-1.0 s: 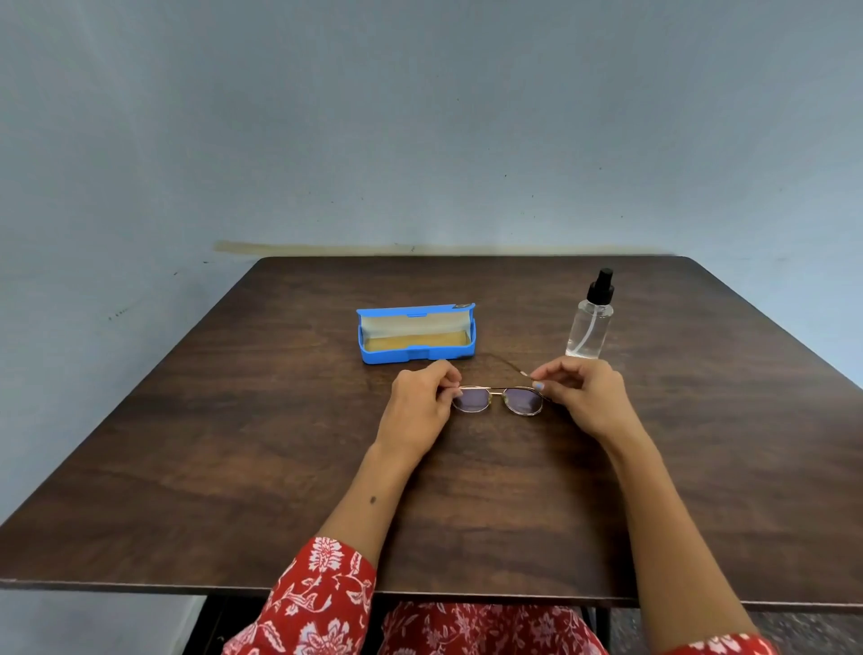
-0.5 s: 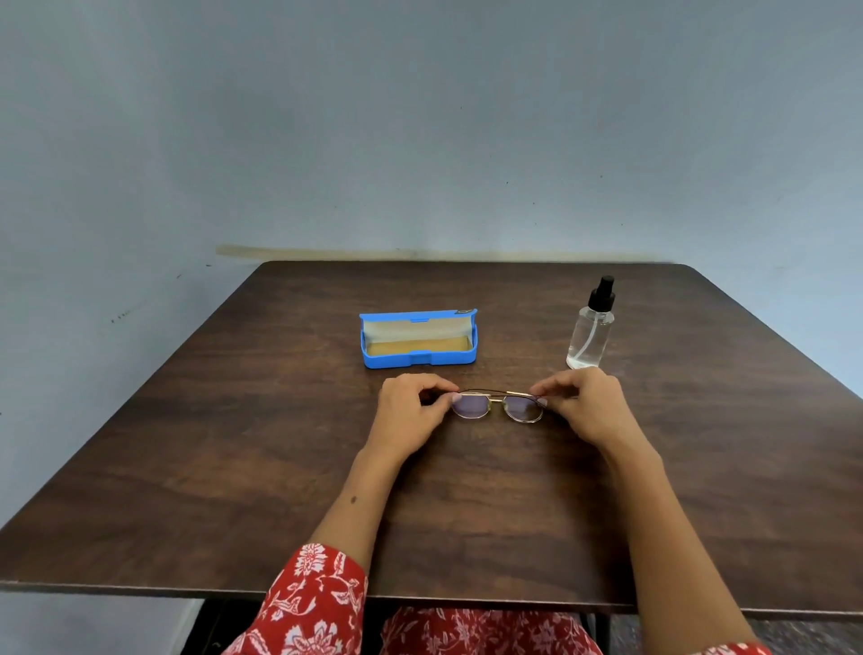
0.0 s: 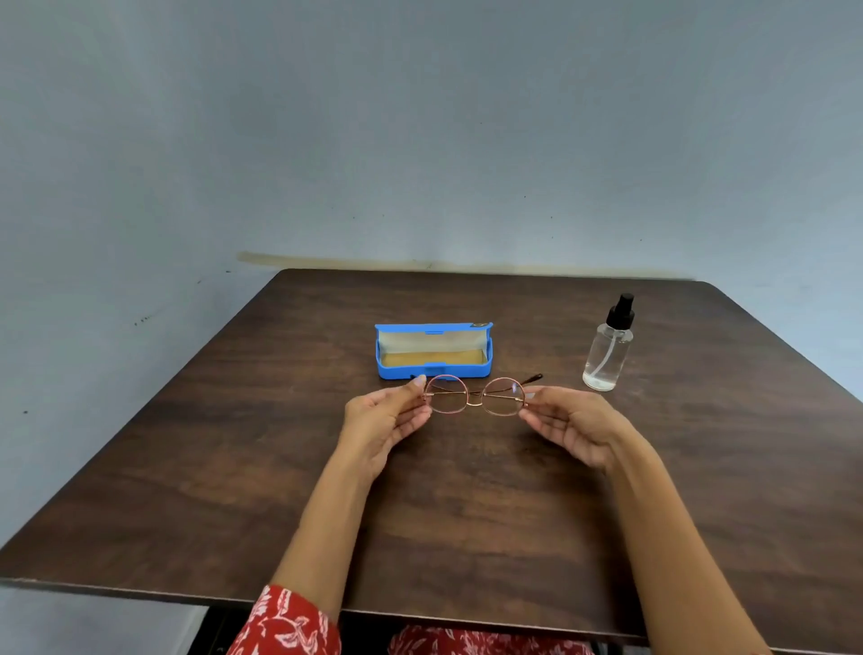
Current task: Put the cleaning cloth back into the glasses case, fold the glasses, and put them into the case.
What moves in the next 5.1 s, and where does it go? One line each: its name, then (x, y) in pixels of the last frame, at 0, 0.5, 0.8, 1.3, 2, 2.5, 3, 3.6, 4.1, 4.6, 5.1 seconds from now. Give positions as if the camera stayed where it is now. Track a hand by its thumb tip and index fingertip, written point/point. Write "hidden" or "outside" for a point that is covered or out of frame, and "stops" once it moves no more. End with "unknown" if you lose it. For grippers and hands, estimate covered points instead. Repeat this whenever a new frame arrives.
gold wire-rimmed glasses: (475, 396) (438, 363) (430, 342) (435, 351) (451, 352) (451, 352) hidden hidden hidden hidden hidden
blue glasses case: (434, 352) (434, 352) (434, 352) (434, 352) (441, 352) (463, 359) (484, 364) stops
clear spray bottle with black cap: (610, 347) (610, 347) (610, 347) (610, 347) (610, 347) (610, 347) (610, 347) (610, 347) (610, 347) (610, 347) (590, 345)
left hand: (424, 380)/(425, 389) (395, 381)/(393, 375) (391, 349)/(385, 343) (387, 356)/(384, 348) (380, 320)/(360, 318) (417, 320)/(411, 328) (454, 338)/(431, 343) (458, 349)/(433, 338) (454, 350)/(432, 336) (450, 342)/(424, 330) (435, 339)/(420, 330)
right hand: (525, 401)/(516, 395) (488, 373)/(486, 364) (478, 352)/(479, 345) (479, 354)/(482, 349) (502, 319)/(517, 319) (508, 322)/(507, 330) (516, 340)/(536, 342) (515, 351)/(539, 340) (512, 355)/(545, 340) (583, 339)/(663, 337) (565, 353)/(602, 347)

